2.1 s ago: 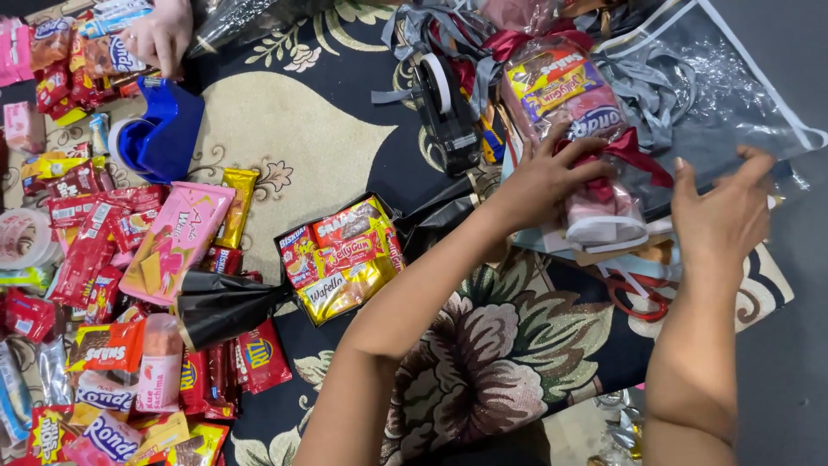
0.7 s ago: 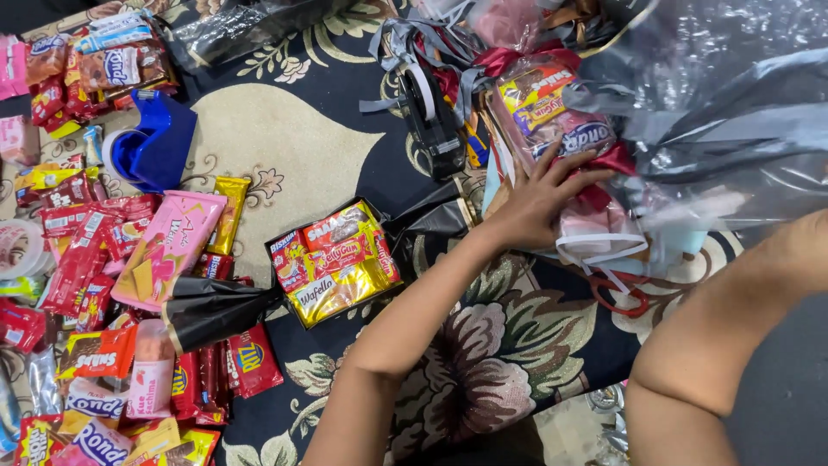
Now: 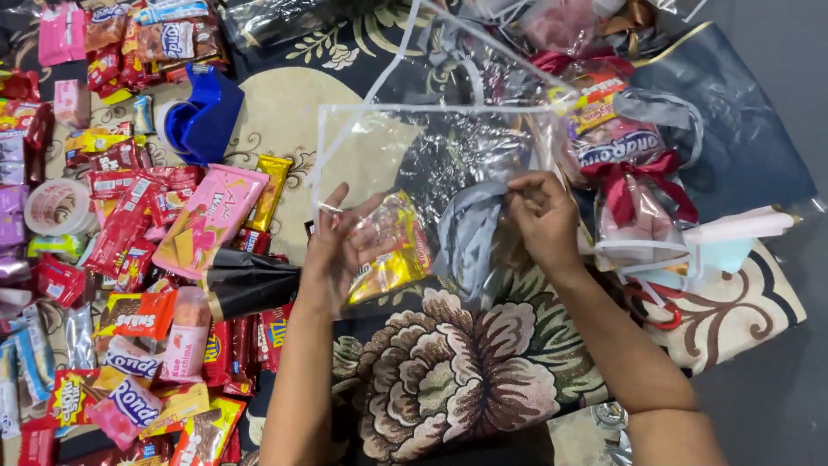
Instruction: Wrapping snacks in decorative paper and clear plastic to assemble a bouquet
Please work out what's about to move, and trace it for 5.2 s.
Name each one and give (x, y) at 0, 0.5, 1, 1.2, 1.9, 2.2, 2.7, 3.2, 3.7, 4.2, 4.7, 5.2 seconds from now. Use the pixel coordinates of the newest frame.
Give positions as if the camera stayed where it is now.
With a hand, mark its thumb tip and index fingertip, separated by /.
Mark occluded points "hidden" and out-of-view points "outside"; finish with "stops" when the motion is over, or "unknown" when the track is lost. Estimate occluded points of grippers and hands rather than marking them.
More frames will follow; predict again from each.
clear plastic sheet with white border: (433, 181) (286, 203) (274, 232) (277, 230) (287, 246) (286, 247) (279, 242) (302, 244) (341, 230) (368, 216) (383, 237) (395, 266)
gray satin ribbon: (468, 233) (523, 236) (513, 239) (513, 239) (513, 239) (513, 239) (513, 239) (484, 273) (502, 280) stops
gray satin ribbon: (660, 111) (660, 111) (660, 111) (653, 107) (562, 205) (570, 200) (551, 210) (534, 212) stops
left hand: (333, 229)/(345, 186) (240, 280)/(211, 257) (224, 287)/(200, 261) (223, 286)/(200, 271) (209, 291)/(201, 270) (215, 304)/(195, 273) (208, 303)/(186, 271) (222, 308)/(204, 271) (297, 333)/(286, 281) (259, 325)/(232, 279) (212, 332)/(158, 296) (180, 357)/(186, 331)
right hand: (511, 195)/(513, 188) (587, 219)/(582, 209) (689, 129)/(721, 115) (675, 122)/(701, 114) (557, 221)/(551, 210) (534, 247)/(537, 228) (561, 216)/(566, 208) (486, 286)/(493, 276) (389, 353)/(395, 289) (482, 269)/(479, 264) (490, 278)/(492, 281) (540, 263)/(533, 295)

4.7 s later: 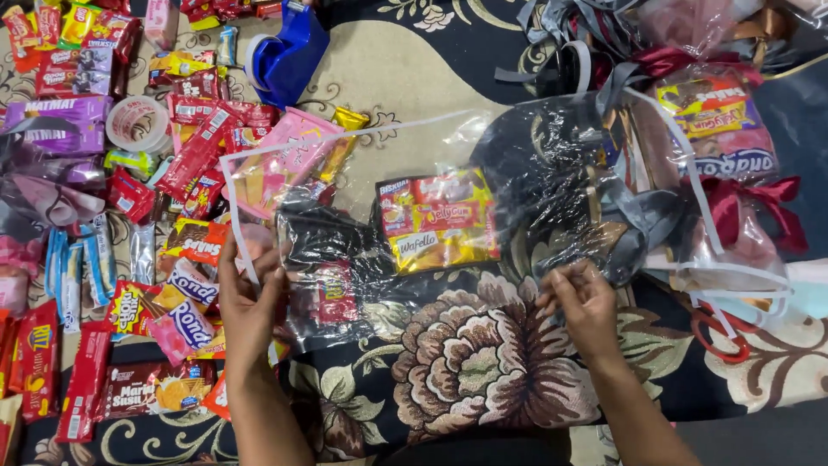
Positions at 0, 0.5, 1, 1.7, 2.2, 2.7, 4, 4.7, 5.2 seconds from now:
clear plastic sheet with white border: (459, 214) (479, 245) (454, 234) (441, 227) (440, 213) (432, 215) (445, 224) (446, 253) (452, 216)
snack bundle wrapped in black paper: (437, 220) (437, 220) (437, 220) (437, 220) (437, 220) (437, 220) (438, 220) (442, 242) (443, 225)
left hand: (278, 276)/(234, 231) (249, 293)/(256, 270) (198, 277)/(213, 287) (254, 235)/(264, 240) (372, 257)/(357, 211) (389, 269)/(373, 210) (349, 247)/(360, 227) (345, 258)/(356, 259) (236, 136)/(239, 122)
right hand: (557, 276)/(557, 279) (637, 270)/(618, 301) (689, 297)/(610, 244) (482, 236)/(482, 188) (462, 260)/(464, 199) (491, 264)/(492, 186) (517, 217)/(523, 205) (525, 219)/(536, 231) (542, 169)/(540, 168)

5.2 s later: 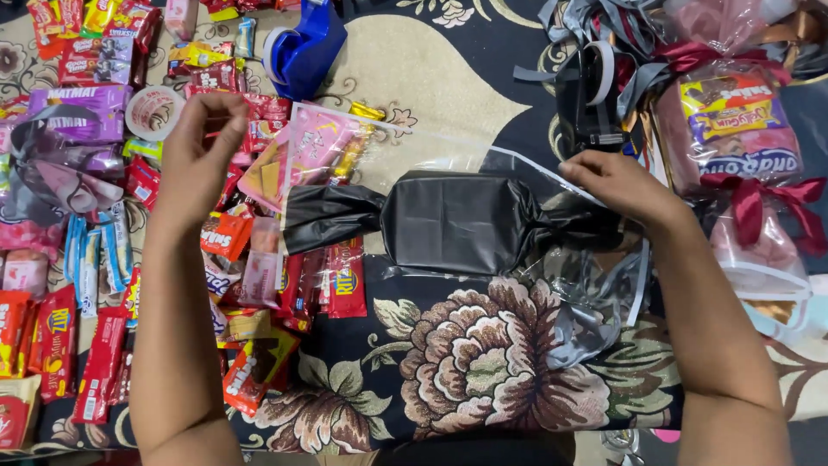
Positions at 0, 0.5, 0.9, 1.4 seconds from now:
snack bundle wrapped in black paper: (455, 223) (453, 221) (450, 212) (437, 200)
left hand: (255, 126)/(258, 112) (436, 306)/(447, 287) (409, 259)/(416, 253) (380, 217)/(373, 194)
right hand: (560, 170)/(557, 169) (489, 242)/(483, 174) (487, 203)/(491, 174) (476, 209)/(486, 192)

